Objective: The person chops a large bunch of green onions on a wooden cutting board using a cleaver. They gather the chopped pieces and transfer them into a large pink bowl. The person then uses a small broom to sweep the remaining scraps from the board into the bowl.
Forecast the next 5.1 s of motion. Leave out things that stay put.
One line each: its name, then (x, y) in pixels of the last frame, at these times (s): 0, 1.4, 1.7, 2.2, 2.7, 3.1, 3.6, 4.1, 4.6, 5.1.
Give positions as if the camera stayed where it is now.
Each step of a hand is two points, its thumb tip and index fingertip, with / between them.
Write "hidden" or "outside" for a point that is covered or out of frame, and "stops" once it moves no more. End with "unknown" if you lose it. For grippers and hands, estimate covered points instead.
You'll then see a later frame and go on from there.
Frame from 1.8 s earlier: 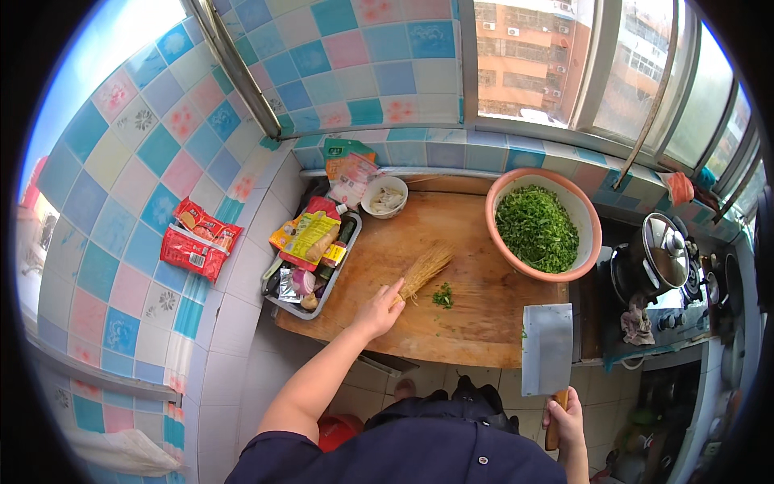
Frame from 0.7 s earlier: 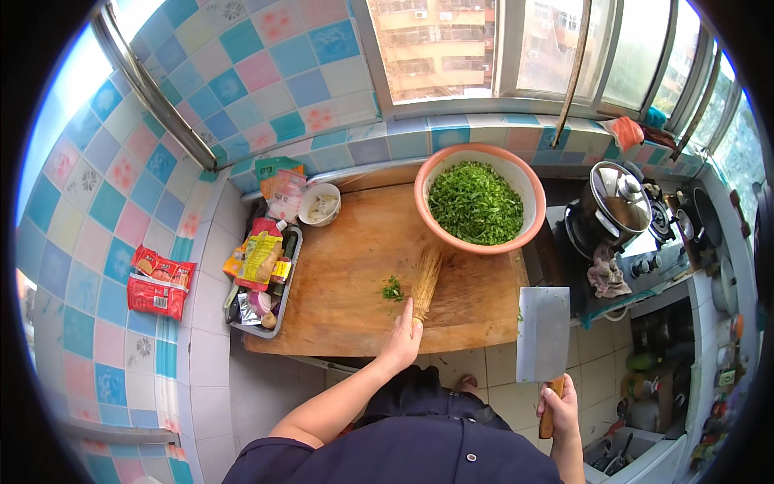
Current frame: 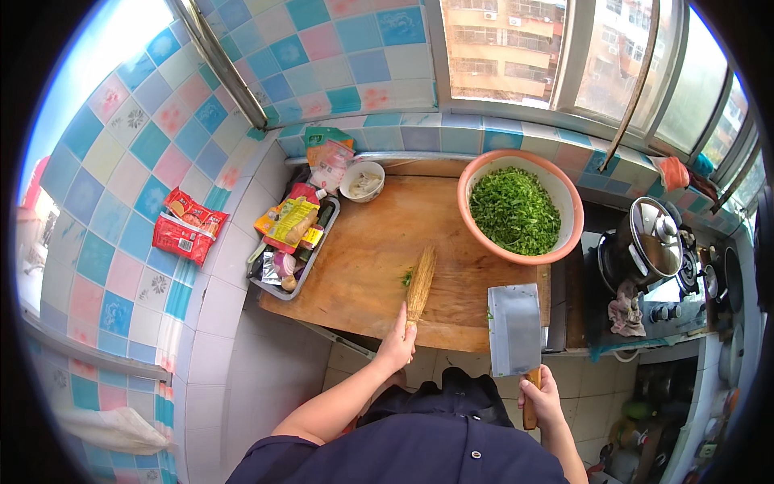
small straw broom: (420, 288) (383, 293) (402, 299) (522, 224) (532, 199) (479, 169) (513, 179) (352, 237) (386, 248) (346, 268)
cleaver with wooden handle: (516, 339) (444, 301) (433, 306) (537, 216) (571, 211) (559, 203) (587, 217) (495, 308) (505, 338) (476, 316)
small pile of green onion scraps: (408, 278) (413, 280) (433, 289) hidden hidden hidden hidden hidden hidden hidden
left hand: (415, 328)/(404, 304) (384, 337)/(372, 308) (392, 344)/(386, 313) (484, 288)/(487, 235) (516, 248)/(508, 210) (468, 216)/(458, 177) (488, 217)/(496, 185) (347, 280)/(339, 251) (370, 272)/(377, 246) (342, 310)/(334, 283)
right hand: (523, 382)/(527, 368) (441, 335)/(447, 337) (431, 339)/(433, 340) (533, 262)/(539, 251) (569, 250)/(571, 240) (580, 265)/(590, 233) (607, 259)/(621, 228) (520, 367)/(527, 348) (523, 371)/(512, 377) (480, 351)/(476, 357)

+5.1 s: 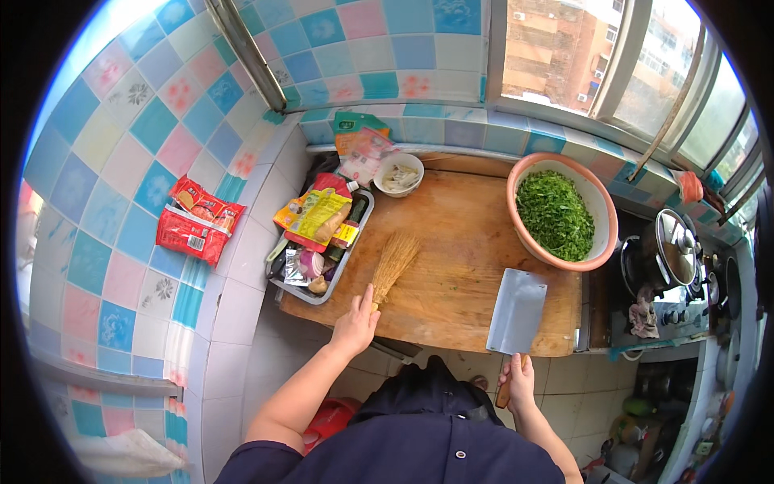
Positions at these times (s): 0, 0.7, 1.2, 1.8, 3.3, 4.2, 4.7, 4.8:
small straw broom: (388, 271) (531, 282) (437, 228) (394, 241) (397, 247) hidden hidden hidden
cleaver with wooden handle: (516, 319) (544, 294) (586, 273) (478, 292) (495, 300) hidden hidden hidden
left hand: (377, 314)/(368, 285) (475, 343)/(478, 297) (420, 277)/(408, 247) (406, 287)/(409, 263) (549, 224)/(547, 179) (669, 431)/(673, 429) (671, 414)/(681, 404) (675, 411)/(682, 401)
right hand: (517, 353)/(512, 359) (544, 338)/(538, 342) (578, 334)/(580, 321) (516, 314)/(519, 300) (609, 200)/(583, 198) (693, 432)/(687, 412) (663, 472)/(659, 466) (661, 476)/(658, 471)

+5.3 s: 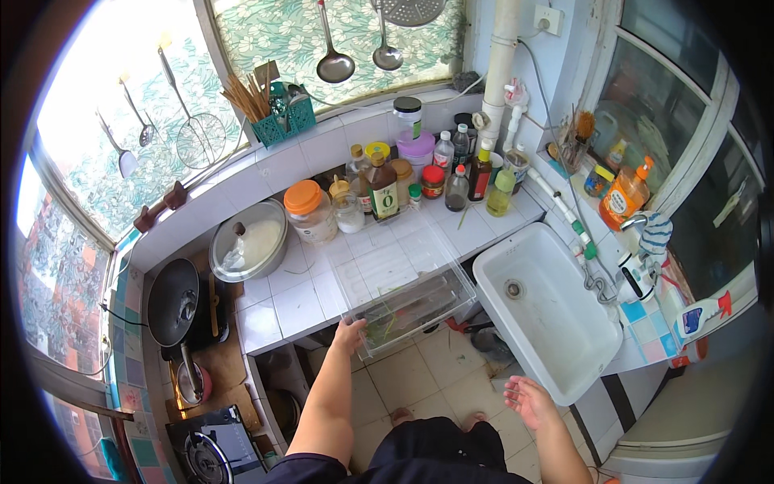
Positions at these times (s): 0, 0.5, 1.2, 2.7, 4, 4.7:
clear plastic tray: (397, 286) (475, 318) (549, 315) stops
oil bottle with green lid: (501, 192) (501, 192) (501, 192) (501, 192) (510, 222) (594, 449)
thin green onion stalk: (463, 217) (463, 217) (463, 217) (444, 233) hidden hidden
left hand: (364, 318)/(353, 316) (434, 362)/(416, 348) (537, 347)/(516, 341) (448, 246)/(449, 249) (484, 220)/(488, 210) (627, 414)/(610, 435)
right hand: (520, 381)/(513, 378) (521, 358)/(515, 359) (559, 362)/(558, 362) (449, 266)/(450, 246) (499, 238)/(512, 225) (562, 457)/(589, 433)

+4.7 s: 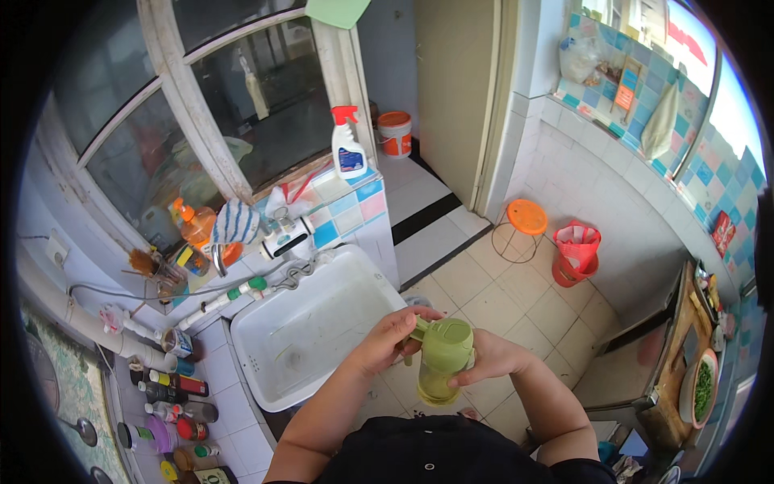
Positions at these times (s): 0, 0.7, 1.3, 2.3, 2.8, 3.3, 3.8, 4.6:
oil bottle with green lid: (444, 359) (604, 263) (647, 256) (704, 283) (713, 272) (718, 293) (723, 304) (723, 311)
left hand: (410, 312)/(436, 316) (591, 232)/(597, 246) (645, 244)/(644, 253) (709, 270)/(700, 288) (723, 266)/(714, 285) (728, 287)/(718, 306) (731, 298)/(720, 317) (727, 303)/(722, 319)
right hand: (450, 384)/(430, 343) (601, 283)/(596, 256) (662, 267)/(647, 261) (709, 294)/(704, 291) (719, 282)/(715, 287) (723, 304)/(717, 310) (728, 315)/(722, 318) (729, 322)/(728, 325)

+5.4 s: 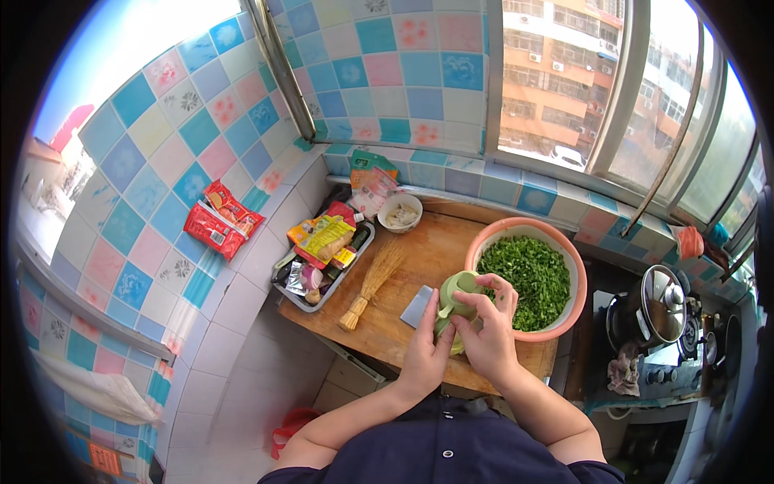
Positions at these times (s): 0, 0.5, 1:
oil bottle with green lid: (457, 312) (451, 309) (477, 288)
left hand: (454, 327)/(436, 291) (421, 296)/(433, 282) (502, 273)/(493, 259)
right hand: (455, 322)/(458, 297) (465, 323)/(470, 286) (588, 346)/(596, 327)

